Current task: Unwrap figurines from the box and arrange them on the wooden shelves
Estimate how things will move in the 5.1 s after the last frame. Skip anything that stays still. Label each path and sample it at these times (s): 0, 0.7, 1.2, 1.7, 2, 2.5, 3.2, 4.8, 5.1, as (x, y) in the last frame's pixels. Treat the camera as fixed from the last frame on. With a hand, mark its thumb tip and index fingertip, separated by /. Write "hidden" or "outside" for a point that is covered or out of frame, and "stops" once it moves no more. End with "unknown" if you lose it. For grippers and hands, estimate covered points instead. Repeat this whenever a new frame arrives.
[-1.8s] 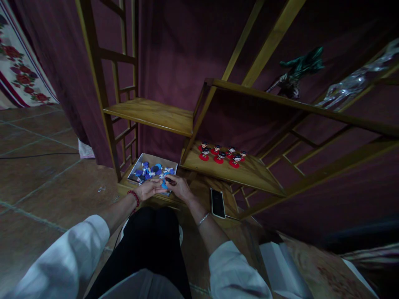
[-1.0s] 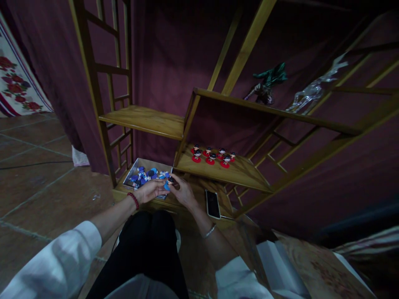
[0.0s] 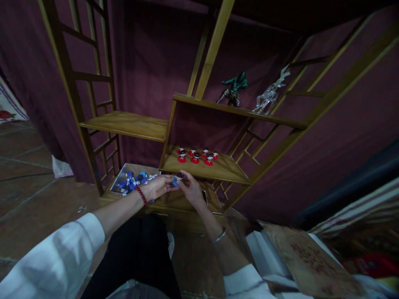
small figurine with light blue base: (177, 180) (191, 179) (203, 174) (211, 169) stops
left hand: (175, 181)/(178, 178) (190, 180)/(192, 178) (203, 177)/(203, 174) (210, 174)/(211, 170) (212, 174)/(215, 169) (211, 174)/(214, 170) (211, 174)/(212, 165) stops
right hand: (178, 181)/(179, 171) (192, 181)/(190, 176) (202, 179)/(202, 171) (210, 175)/(210, 167) (211, 173)/(213, 164) stops

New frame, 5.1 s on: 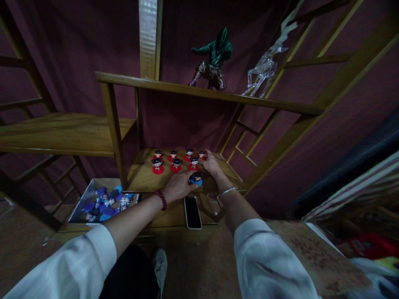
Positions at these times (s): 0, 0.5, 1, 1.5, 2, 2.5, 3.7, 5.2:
small figurine with light blue base: (196, 179) (196, 179) (196, 179) (196, 179) (195, 179) (195, 179) (207, 177) (208, 177)
left hand: (197, 186)/(198, 174) (197, 185)/(198, 173) (197, 185)/(197, 173) (197, 185)/(197, 173) (197, 185)/(197, 173) (197, 185)/(198, 173) (208, 183)/(204, 167) (200, 186)/(207, 183)
right hand: (197, 160)/(204, 150) (198, 160)/(204, 148) (198, 160)/(205, 149) (198, 162)/(204, 152) (197, 161)/(205, 150) (201, 161)/(207, 151) (209, 186)/(209, 170) (209, 184)/(209, 171)

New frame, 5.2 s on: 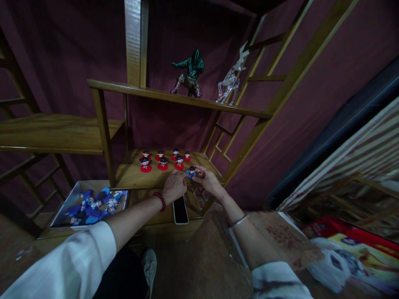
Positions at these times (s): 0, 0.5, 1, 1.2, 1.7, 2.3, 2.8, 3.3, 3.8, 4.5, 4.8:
small figurine with light blue base: (191, 173) (193, 169) (191, 166) stops
left hand: (184, 181)/(190, 178) (187, 179)/(193, 175) (188, 179)/(194, 174) (188, 179)/(195, 174) (190, 179)/(195, 174) stops
right hand: (192, 179)/(192, 168) (192, 175)/(194, 167) (191, 170)/(195, 165) (190, 169)/(194, 165) (191, 170)/(193, 162) (194, 161)/(195, 155) (190, 162)/(187, 153) (190, 162)/(187, 153) (191, 162)/(189, 153) (192, 162)/(190, 153) (193, 163)/(193, 155)

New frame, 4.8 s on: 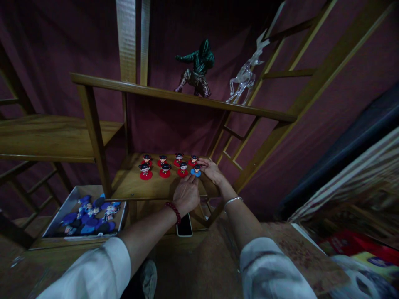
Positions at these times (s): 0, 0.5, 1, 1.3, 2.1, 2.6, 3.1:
left hand: (197, 189)/(199, 180) (197, 192)/(200, 187) (190, 202)/(197, 198) (185, 210)/(191, 206) (159, 224)/(171, 217) (123, 233)/(134, 228) (99, 242)/(108, 240)
right hand: (198, 169)/(197, 160) (201, 170)/(202, 165) (204, 174)/(205, 172) (202, 181)/(200, 178) (168, 210)/(166, 205) (137, 227)/(130, 221) (107, 237)/(101, 231)

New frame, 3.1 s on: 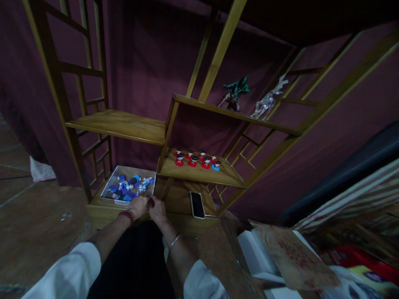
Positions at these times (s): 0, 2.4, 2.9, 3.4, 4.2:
left hand: (146, 205)/(150, 206) (135, 204)/(137, 206) unknown
right hand: (151, 202)/(146, 198) (143, 208)/(138, 201) (143, 207)/(140, 201) (145, 204)/(140, 201) (143, 201)/(139, 200)

